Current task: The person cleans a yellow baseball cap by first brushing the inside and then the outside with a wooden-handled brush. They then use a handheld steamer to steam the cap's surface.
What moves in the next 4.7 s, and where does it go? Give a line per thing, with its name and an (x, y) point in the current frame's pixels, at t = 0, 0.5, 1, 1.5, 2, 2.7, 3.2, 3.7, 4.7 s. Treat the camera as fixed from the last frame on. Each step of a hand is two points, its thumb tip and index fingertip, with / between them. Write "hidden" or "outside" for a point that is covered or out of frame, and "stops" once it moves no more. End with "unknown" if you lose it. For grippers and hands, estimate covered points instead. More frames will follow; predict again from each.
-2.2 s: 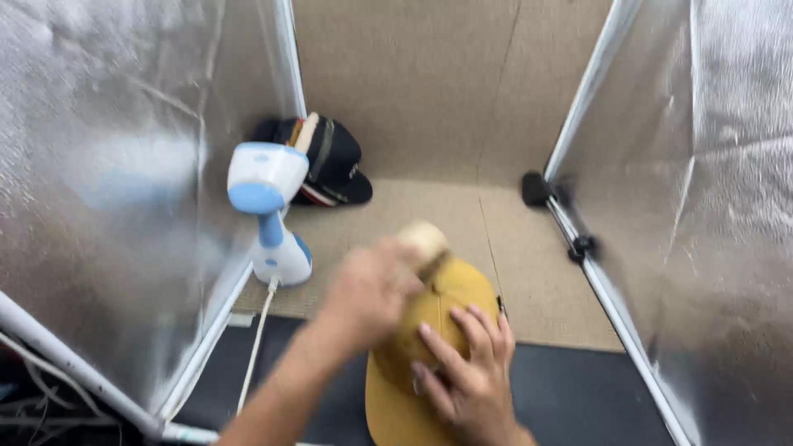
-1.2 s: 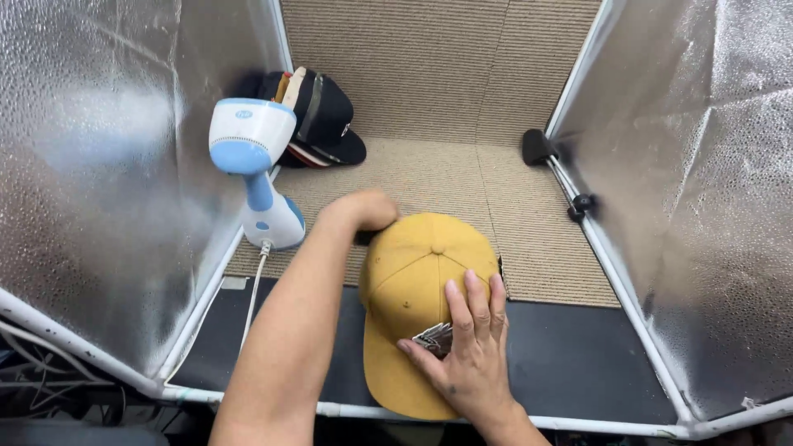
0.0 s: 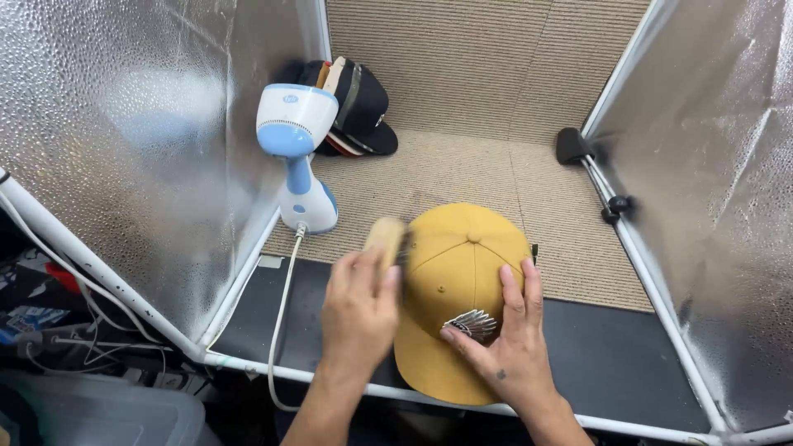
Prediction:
wooden-handled brush: (385, 251) (381, 271) (452, 240) (465, 213) (476, 195) (466, 192) (519, 227) (452, 181) (390, 252)
left hand: (390, 273)/(379, 246) (382, 272)/(376, 278) (450, 266)/(465, 239) (457, 234)/(465, 212) (481, 191)/(476, 198) (468, 192)/(456, 199) (515, 245)/(512, 233) (450, 185)/(453, 173) (391, 273)/(378, 241)

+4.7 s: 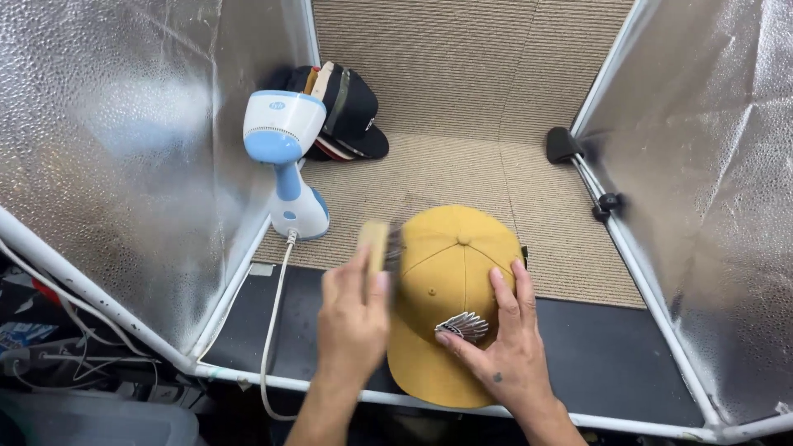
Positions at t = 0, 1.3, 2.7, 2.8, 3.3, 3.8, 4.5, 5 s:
wooden-handled brush: (378, 256) (442, 332) (533, 263) (522, 234) (518, 221) (512, 201) (483, 245) (390, 347)
left hand: (380, 278)/(366, 246) (457, 346)/(452, 303) (412, 356)/(382, 324) (415, 357)/(386, 324) (415, 355)/(394, 328) (414, 353)/(392, 326) (414, 354)/(399, 329) (411, 370)/(409, 335)
right hand: (442, 341)/(494, 272) (450, 355)/(443, 306) (506, 262)/(519, 264) (509, 214)/(515, 249) (530, 230)/(532, 208) (523, 199)/(521, 187) (494, 273)/(493, 241) (391, 379)/(388, 347)

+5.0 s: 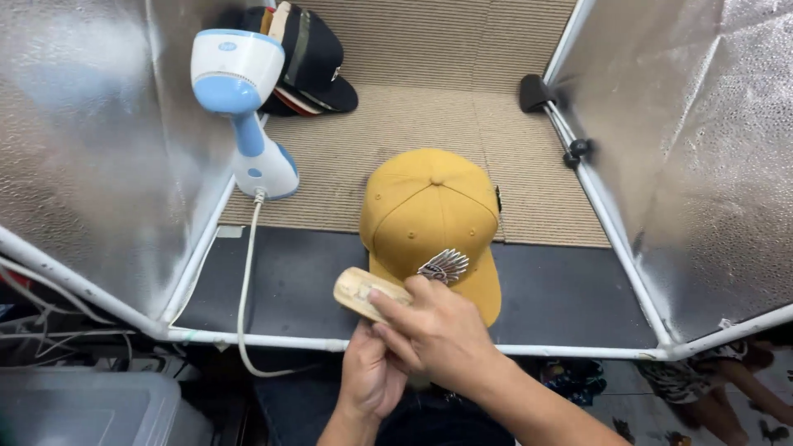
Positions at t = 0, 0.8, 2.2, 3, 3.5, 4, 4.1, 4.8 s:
wooden-handled brush: (374, 297) (535, 279) (464, 207) (521, 212) (499, 231) (492, 176) (492, 210) (453, 186)
left hand: (396, 319)/(393, 287) (370, 307)/(378, 295) (408, 317)/(392, 296) (404, 314)/(390, 293) stops
right hand: (377, 328)/(372, 297) (545, 308)/(540, 278) (464, 239)/(496, 183) (516, 236)/(547, 202) (501, 250)/(494, 223) (509, 177)/(501, 158) (495, 204)/(474, 219) (469, 212)/(464, 173)

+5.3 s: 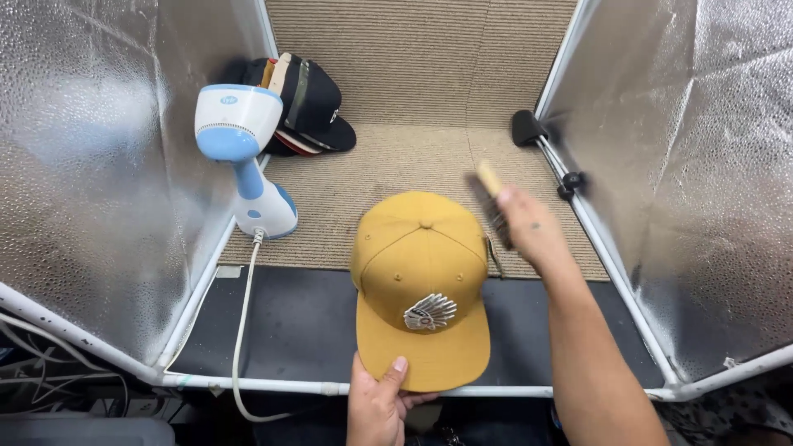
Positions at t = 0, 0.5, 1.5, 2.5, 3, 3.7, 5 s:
wooden-handled brush: (491, 198) (500, 247) (419, 220) (380, 212) (401, 184) (451, 206) (446, 203)
left hand: (401, 358)/(384, 335) (400, 355)/(385, 334) (400, 356)/(384, 334) (409, 237)/(357, 190) (402, 206)/(403, 190) (441, 227)/(449, 201) (442, 221)/(445, 208)
right hand: (504, 190)/(497, 211) (480, 223)/(485, 244) (440, 233)/(423, 206) (397, 306)/(401, 258) (407, 315)/(403, 296) (410, 309)/(403, 292) (422, 300)/(439, 265)

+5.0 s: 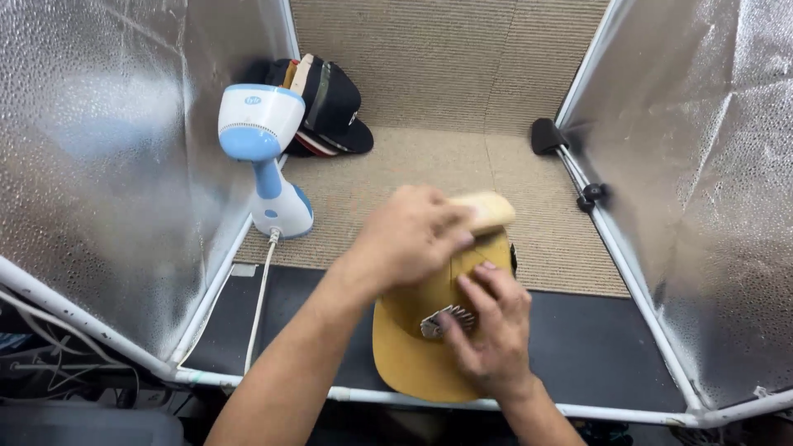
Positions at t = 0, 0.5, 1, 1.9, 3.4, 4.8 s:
wooden-handled brush: (473, 217) (405, 211) (357, 273) (360, 257) (352, 280) (431, 340)
left hand: (468, 235)/(471, 221) (411, 234)/(403, 220) (352, 280)/(349, 270) (354, 259)/(349, 274) (354, 299)/(332, 270) (404, 343)/(420, 320)
right hand: (443, 314)/(463, 280) (461, 310)/(464, 282) (470, 303)/(471, 274) (469, 304)/(468, 274) (449, 217)/(471, 233) (426, 199)/(422, 216)

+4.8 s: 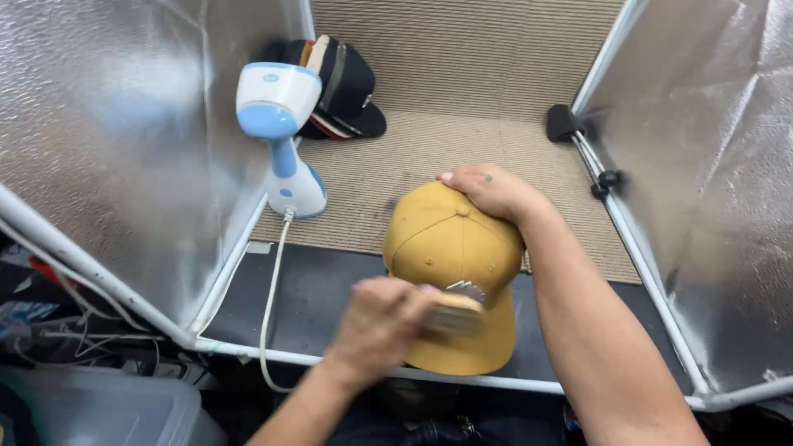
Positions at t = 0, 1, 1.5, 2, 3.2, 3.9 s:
wooden-handled brush: (444, 311) (413, 215) (445, 202) (427, 196) (504, 193) (524, 224)
left hand: (416, 314)/(434, 291) (410, 241)/(397, 204) (447, 229)/(432, 199) (432, 228)/(411, 193) (418, 213)/(422, 203) (434, 179)/(437, 179)
right hand: (442, 175)/(437, 193) (444, 175)/(440, 184) (456, 177)/(447, 190) (456, 172)/(452, 125) (509, 192)/(507, 195) (533, 220)/(522, 218)

